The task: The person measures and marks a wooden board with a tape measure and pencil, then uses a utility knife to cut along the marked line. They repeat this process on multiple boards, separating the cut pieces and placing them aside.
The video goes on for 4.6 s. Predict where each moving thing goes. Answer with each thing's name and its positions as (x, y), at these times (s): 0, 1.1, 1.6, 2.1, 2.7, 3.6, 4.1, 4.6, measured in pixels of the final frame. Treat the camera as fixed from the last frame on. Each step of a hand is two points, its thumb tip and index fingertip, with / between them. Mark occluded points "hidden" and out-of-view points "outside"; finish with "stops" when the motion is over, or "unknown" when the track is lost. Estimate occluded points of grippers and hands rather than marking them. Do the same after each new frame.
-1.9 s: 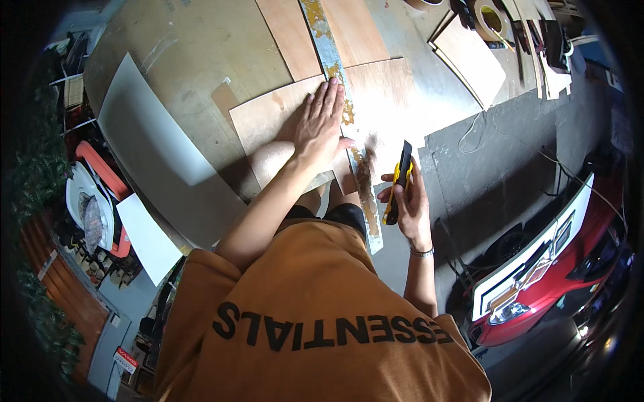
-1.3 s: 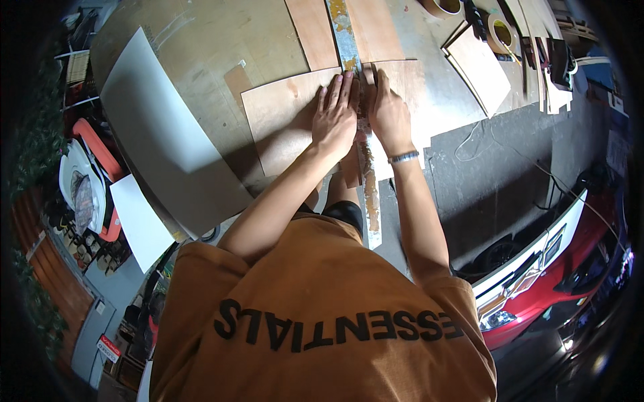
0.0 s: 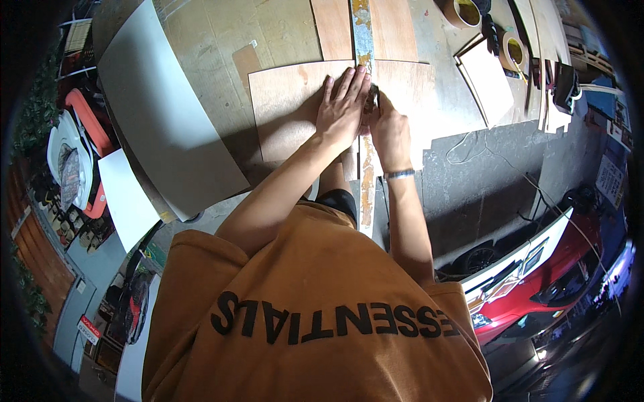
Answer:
yellow and black utility knife: (372, 97) (373, 74) (373, 159) (376, 69) (372, 151) (374, 112) (395, 186) (427, 182)
long rusty metal ruler: (366, 109) (367, 117) (368, 116) (368, 110) (368, 114) (368, 107) (366, 99) (417, 81)
wide plywood board: (322, 113) (322, 113) (322, 113) (322, 113) (322, 113) (322, 113) (322, 113) (339, 101)
left hand: (358, 113)/(367, 75) (363, 128)/(367, 75) (364, 126)/(366, 74) (362, 129)/(366, 75) (362, 124)/(366, 73) (358, 124)/(366, 73) (353, 117)/(349, 75) (323, 73)/(301, 58)
right hand: (375, 107)/(378, 92) (375, 80)/(378, 69) (376, 172)/(380, 154) (378, 76)/(386, 59) (378, 163)/(382, 144) (376, 123)/(379, 106) (387, 186)/(395, 182) (415, 184)/(430, 182)

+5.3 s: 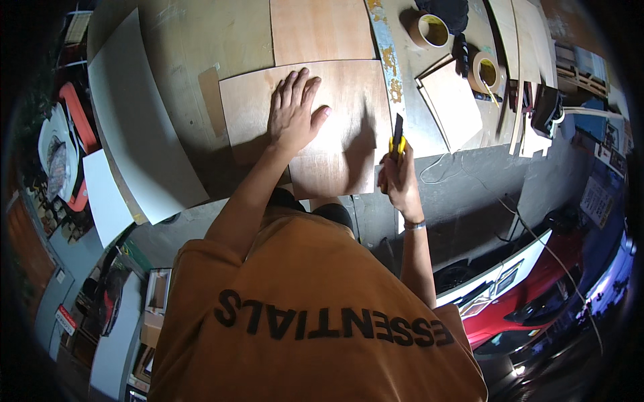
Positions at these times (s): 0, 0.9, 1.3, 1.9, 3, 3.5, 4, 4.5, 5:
yellow and black utility knife: (396, 144) (351, 73) (350, 72) (351, 135) (350, 68) (350, 63) (349, 163) (350, 68) (351, 68)
left hand: (329, 108)/(317, 78) (334, 113)/(324, 93) (333, 113)/(324, 90) (328, 103)/(323, 76) (335, 107)/(323, 90) (331, 103)/(323, 77) (329, 99)/(320, 72) (330, 105)/(321, 85) (328, 107)/(322, 87)
right hand: (390, 160)/(393, 144) (349, 81)/(357, 82) (348, 83)/(356, 85) (354, 147)/(356, 152) (348, 75)/(354, 83) (356, 76)/(357, 82) (351, 173)/(355, 174) (349, 73)/(355, 81) (349, 78)/(355, 81)

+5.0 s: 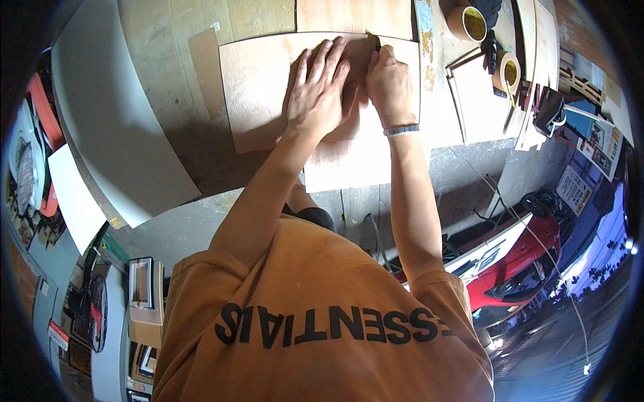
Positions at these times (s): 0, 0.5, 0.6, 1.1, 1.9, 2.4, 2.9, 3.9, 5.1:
yellow and black utility knife: (377, 44) (370, 94) (369, 125) (389, 103) (374, 41) (364, 154) (330, 89) (424, 146) (507, 112)
wide plywood board: (312, 90) (312, 90) (312, 90) (312, 90) (312, 90) (312, 90) (305, 91) (185, 57) (185, 53)
small plywood piece: hidden hidden hidden hidden hidden hidden hidden (375, 85) (446, 90)
stack of small plywood panels: (475, 94) (475, 94) (475, 94) (475, 94) (475, 94) (475, 94) (475, 94) (475, 94) (484, 104)
left hand: (348, 85)/(341, 62) (350, 74)/(343, 43) (348, 74)/(341, 44) (353, 80)/(344, 49) (349, 80)/(344, 54) (348, 77)/(340, 45) (254, 114)/(235, 108) (116, 65)/(88, 77) (453, 55)/(452, 48)
right hand: (375, 56)/(379, 60) (369, 110)/(371, 111) (368, 134)/(372, 140) (383, 114)/(388, 119) (375, 55)/(373, 61) (362, 160)/(367, 164) (315, 94)/(342, 66) (410, 149)/(423, 148) (502, 122)/(504, 126)

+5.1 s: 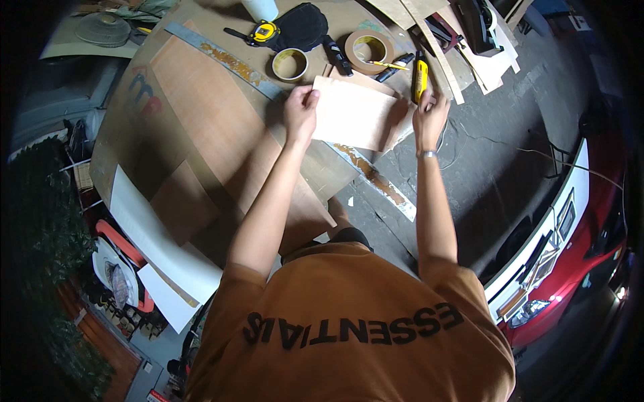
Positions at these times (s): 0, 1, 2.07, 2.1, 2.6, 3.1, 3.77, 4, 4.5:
stack of small plywood panels: (377, 100) (367, 134) (272, 211) (273, 211) (273, 206) (262, 198) (361, 254) (382, 260) (384, 259)
left hand: (316, 92)/(315, 86) (334, 132)/(322, 106) (247, 202)/(238, 179) (248, 202)/(238, 179) (247, 191)/(239, 177) (240, 186)/(233, 171) (322, 233)/(318, 201) (344, 239)/(335, 212) (360, 243)/(356, 216)
right hand: (423, 92)/(435, 91) (398, 162)/(410, 152) (307, 227)/(325, 204) (305, 225)/(325, 204) (308, 213)/(310, 203) (300, 213)/(308, 208) (389, 265)/(387, 250) (405, 281)/(406, 266) (405, 273)/(407, 256)

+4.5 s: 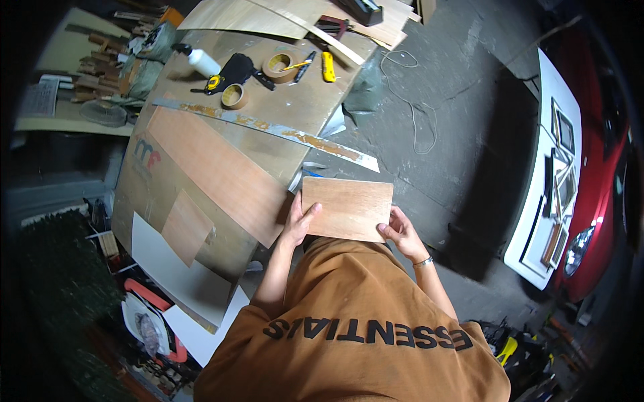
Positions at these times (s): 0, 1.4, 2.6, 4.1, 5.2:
stack of small plywood panels: (346, 209) (235, 278) (121, 230) (127, 231) (127, 231)
yellow pencil: (296, 65) (296, 65) hidden (302, 63) (171, 242)
left hand: (321, 204)/(314, 185) (259, 286)/(245, 279) (273, 330)/(280, 326) (242, 302)/(245, 299) (182, 279)/(173, 276)
right hand: (381, 223)/(379, 208) (270, 247)/(258, 243) (130, 214)/(129, 212) (318, 68)/(322, 62) (172, 243)/(171, 240)

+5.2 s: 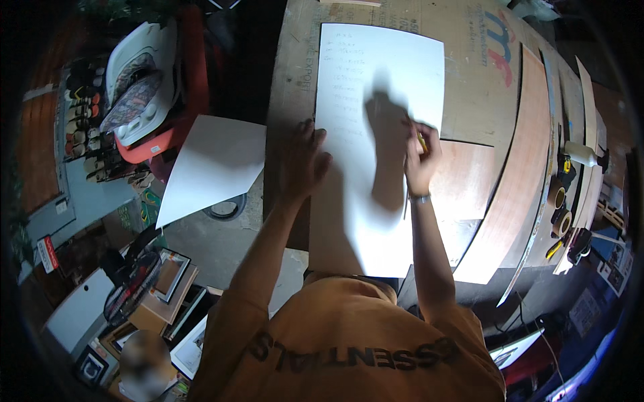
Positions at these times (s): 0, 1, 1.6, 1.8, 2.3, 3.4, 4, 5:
wide plywood board: (455, 181) (455, 181) (455, 181) (447, 179) (443, 178) (453, 252) (488, 234) (486, 232)
yellow pencil: (421, 141) (371, 58) (480, 93) (480, 108) stops
left hand: (329, 151)/(321, 129) (331, 164)/(327, 133) (332, 158)/(326, 132) (331, 154)/(326, 130) (328, 152)/(323, 129) (298, 148)/(302, 138) (361, 196)/(358, 191) (457, 210)/(456, 202)
right hand: (412, 134)/(413, 128) (370, 59)/(374, 58) (471, 99)/(476, 113) (479, 153)/(496, 155) (461, 181)/(494, 175) (493, 271)/(485, 264) (520, 236)/(512, 233) (506, 248)/(502, 247)

